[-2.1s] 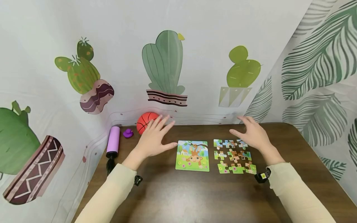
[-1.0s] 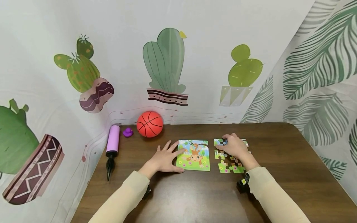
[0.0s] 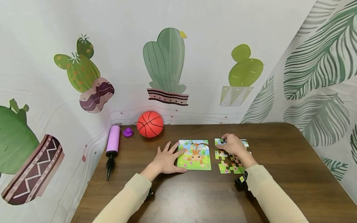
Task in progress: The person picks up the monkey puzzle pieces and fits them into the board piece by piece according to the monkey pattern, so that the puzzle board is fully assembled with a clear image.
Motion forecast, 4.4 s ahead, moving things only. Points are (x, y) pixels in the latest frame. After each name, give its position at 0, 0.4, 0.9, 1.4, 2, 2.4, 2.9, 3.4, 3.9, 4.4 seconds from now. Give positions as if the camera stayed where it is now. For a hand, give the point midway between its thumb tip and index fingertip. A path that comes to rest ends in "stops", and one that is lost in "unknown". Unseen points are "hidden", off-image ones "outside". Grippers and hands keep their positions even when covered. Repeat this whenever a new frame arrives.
blue corner puzzle piece with leaves: (219, 142) (219, 142) (218, 141) (217, 141) (203, 143) (188, 144) (184, 144) stops
right hand: (221, 142) (221, 143) (220, 142) (221, 138) (206, 140) (196, 142) (189, 144) (194, 142) (222, 137) (234, 142)

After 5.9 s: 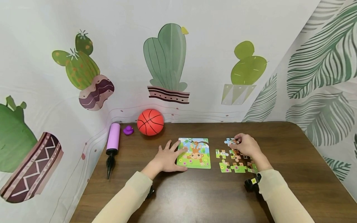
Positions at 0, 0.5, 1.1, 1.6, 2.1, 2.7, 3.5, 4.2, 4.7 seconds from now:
blue edge puzzle piece with monkey tail: (230, 142) (230, 141) (230, 141) (230, 141) (229, 141) (215, 137) (194, 143) stops
right hand: (234, 142) (233, 142) (234, 141) (234, 141) (234, 140) (222, 137) (198, 141) (198, 141) (210, 136)

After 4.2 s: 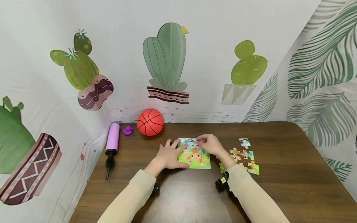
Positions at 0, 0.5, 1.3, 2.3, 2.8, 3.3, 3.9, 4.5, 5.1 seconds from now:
blue corner puzzle piece with branch: (245, 142) (245, 142) (245, 142) (244, 142) (243, 143) (246, 144) (239, 140) (219, 141) (203, 144)
right hand: (198, 142) (210, 137) (244, 138) (245, 141) (245, 142) (249, 140) (244, 135) (223, 137) (208, 140)

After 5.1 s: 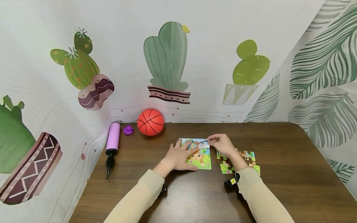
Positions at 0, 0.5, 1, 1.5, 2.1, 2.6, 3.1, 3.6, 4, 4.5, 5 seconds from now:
right hand: (209, 141) (206, 141) (208, 141) (219, 141) (227, 152) (225, 156) (225, 156) (224, 155) (224, 155) (224, 153) (224, 151)

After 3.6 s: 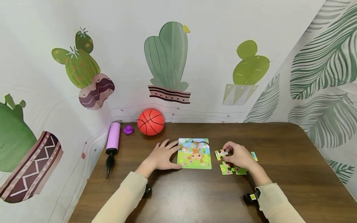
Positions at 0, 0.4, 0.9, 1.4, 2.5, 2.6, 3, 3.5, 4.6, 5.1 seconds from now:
green edge puzzle piece with house: (220, 154) (220, 154) (221, 153) (218, 151) (188, 153) (187, 152) (184, 152) stops
right hand: (224, 155) (224, 154) (224, 153) (224, 151) (195, 150) (193, 150) (192, 151) (190, 151) (207, 147) (224, 145)

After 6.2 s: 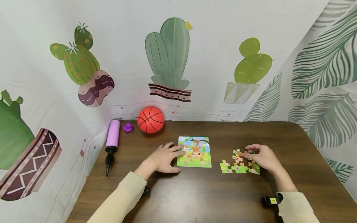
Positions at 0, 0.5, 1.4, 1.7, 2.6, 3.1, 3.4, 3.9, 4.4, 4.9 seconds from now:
puzzle piece with monkey face: (238, 155) (238, 154) (238, 154) (238, 153) (233, 149) (218, 146) (209, 145) (197, 150) (193, 150) (193, 151)
right hand: (245, 152) (238, 154) (238, 155) (238, 153) (238, 144) (224, 143) (215, 143) (203, 146) (200, 148) (200, 149)

